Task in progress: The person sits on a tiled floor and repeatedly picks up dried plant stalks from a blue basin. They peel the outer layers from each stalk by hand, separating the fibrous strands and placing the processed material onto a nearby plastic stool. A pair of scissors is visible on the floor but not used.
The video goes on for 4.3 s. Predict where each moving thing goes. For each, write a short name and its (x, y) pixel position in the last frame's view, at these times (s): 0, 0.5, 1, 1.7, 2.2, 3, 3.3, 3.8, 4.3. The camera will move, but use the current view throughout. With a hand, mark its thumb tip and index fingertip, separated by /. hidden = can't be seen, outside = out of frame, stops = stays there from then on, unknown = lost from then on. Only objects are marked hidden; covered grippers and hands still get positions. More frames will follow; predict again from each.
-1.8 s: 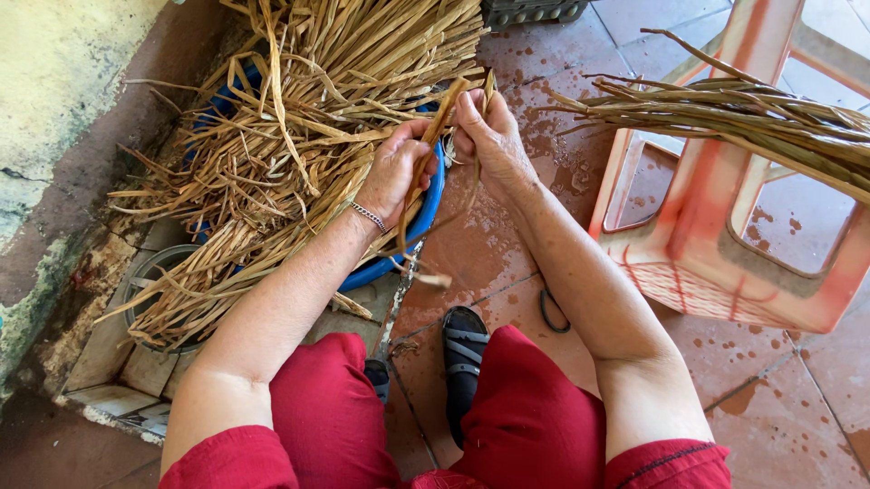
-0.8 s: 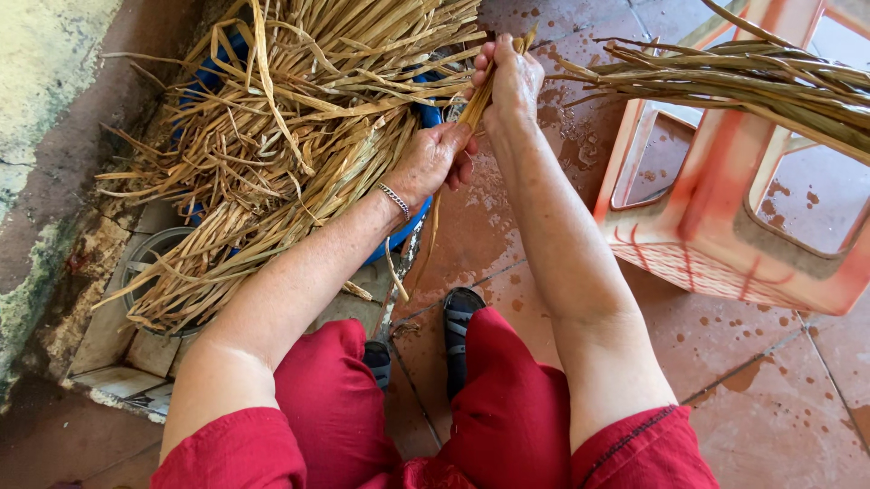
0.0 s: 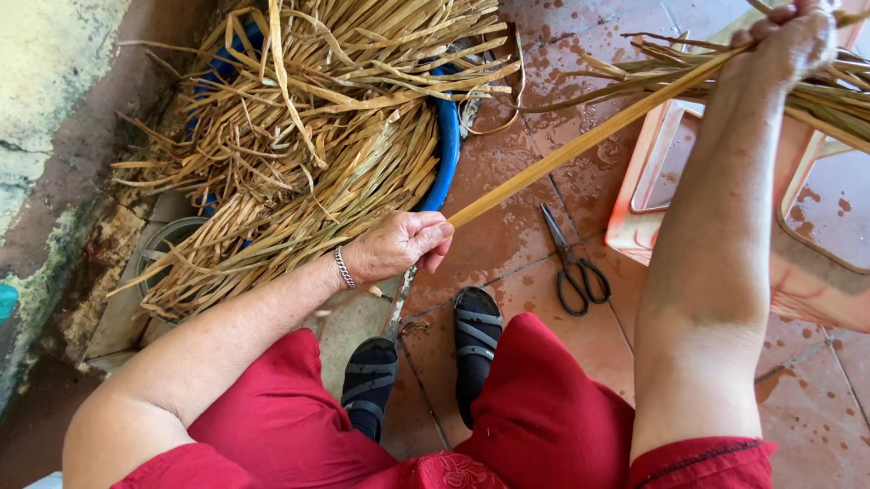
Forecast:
small bunch of dried stalks: (598, 133) (604, 148) (581, 152) (519, 174) (503, 147) (488, 153) (481, 155) (510, 158) (463, 163)
long tan dried stalk: hidden hidden hidden (450, 143) (431, 207) (452, 193) (455, 201) (466, 159) (438, 169)
left hand: (446, 230)/(439, 254) (382, 261)/(370, 278) (376, 247)/(393, 233) (451, 157)/(445, 128) (482, 133)/(484, 134) (479, 133)/(487, 150) (482, 144)/(487, 169) (468, 167)/(464, 188) (446, 187)/(439, 164)
right hand: (814, 6)/(807, 8) (848, 21)/(840, 27) (686, 71)/(649, 79) (514, 117)/(501, 118) (489, 113)/(481, 118) (486, 102)/(465, 121) (501, 90)/(487, 106) (518, 89)/(500, 104) (448, 173)/(441, 135)

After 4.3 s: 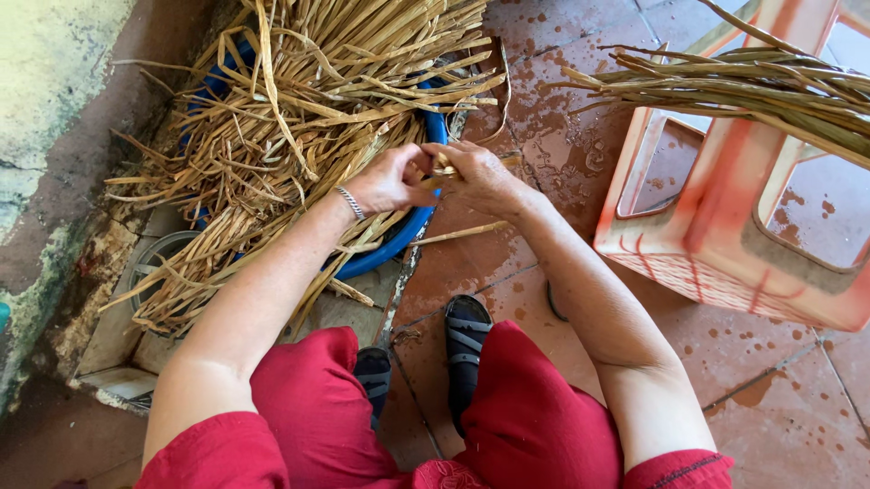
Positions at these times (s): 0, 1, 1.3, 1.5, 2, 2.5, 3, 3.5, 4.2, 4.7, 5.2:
small bunch of dried stalks: (449, 173) (463, 161) (459, 163) (461, 168) (459, 173) (447, 181) (484, 158) (490, 147) (554, 94) (583, 120) (593, 145)
long tan dried stalk: (424, 179) (422, 160) (411, 154) (416, 165) (433, 175) (425, 175) (437, 135) (462, 142) (498, 147) (511, 185) (520, 200)
left hand: (433, 196)/(425, 174) (404, 171)/(403, 181) (398, 156)/(392, 146) (404, 161)/(399, 161) (435, 189)/(438, 164) (423, 175)/(422, 168) (419, 160)/(419, 148) (448, 164)/(455, 182) (461, 186)/(460, 210) (426, 251)/(415, 274) (388, 286)/(382, 291)
right hand: (434, 183)/(425, 145) (454, 158)/(445, 155) (442, 173)/(441, 169) (443, 174)/(441, 169) (446, 179)/(445, 171) (436, 182)/(437, 178) (485, 109)/(462, 127) (491, 101)/(474, 103) (629, 6)/(607, 7) (720, 30)/(705, 25) (753, 46)/(732, 38)

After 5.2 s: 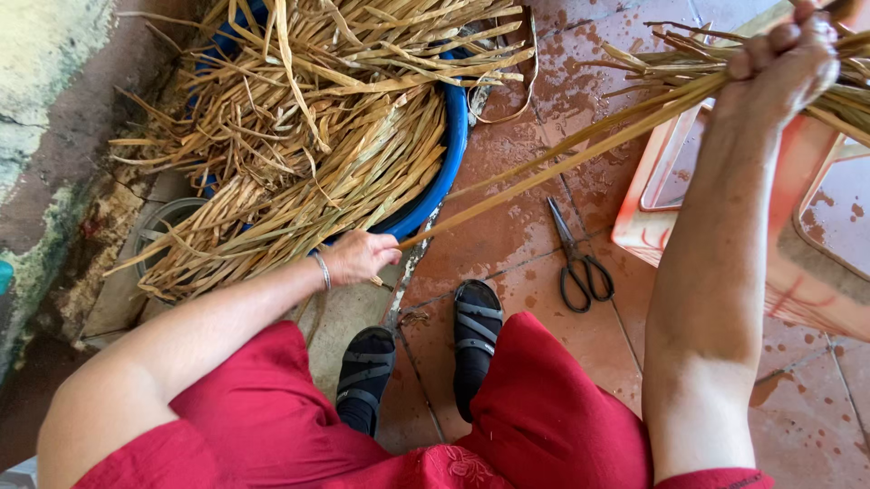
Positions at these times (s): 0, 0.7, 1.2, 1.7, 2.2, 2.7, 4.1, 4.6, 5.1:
small bunch of dried stalks: (625, 122) (579, 157) (489, 187) (514, 145) (470, 173) (523, 131) (573, 124) (587, 147) (504, 191)
long tan dried stalk: hidden hidden (458, 124) (472, 158) hidden hidden hidden hidden hidden
left hand: (398, 257)/(392, 261) (384, 192)/(386, 181) (426, 168)/(436, 154) (442, 190)/(444, 168) (460, 137)/(467, 132) (482, 168)/(481, 190) (397, 235)/(384, 246) (378, 205)/(384, 186) (395, 179)/(406, 165)
right hand: (820, 20)/(798, 10) (618, 82)/(613, 93) (499, 126)/(479, 135) (520, 98)/(517, 92) (467, 121)/(447, 123) (560, 75)/(546, 82) (639, 50)/(622, 56) (631, 61)/(639, 78) (509, 137)/(496, 142)

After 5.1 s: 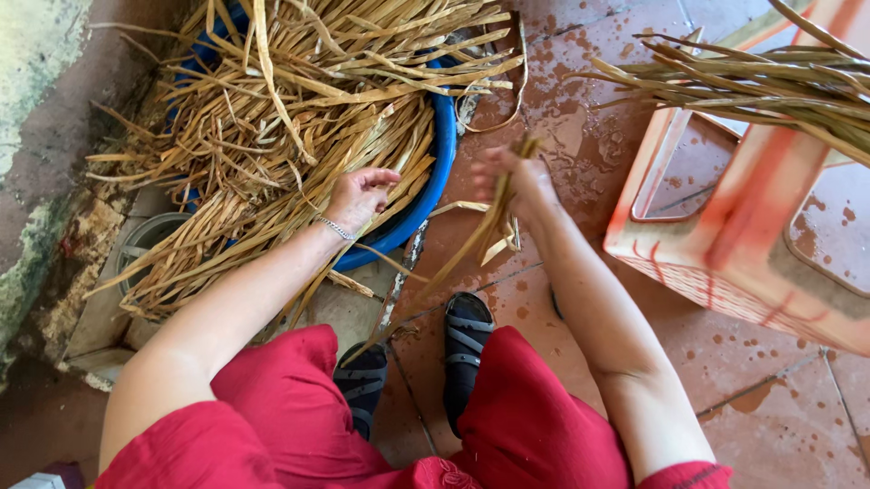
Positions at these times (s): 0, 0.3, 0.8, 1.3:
small bunch of dried stalks: (496, 206) (480, 198) (484, 169) (401, 198)
left hand: (385, 195)/(395, 180) (412, 224)/(437, 210) (428, 208)/(424, 178) (381, 168)/(388, 170)
right hand: (500, 151)/(487, 157) (490, 142)/(467, 148) (486, 130)/(468, 121) (369, 152)/(347, 153)

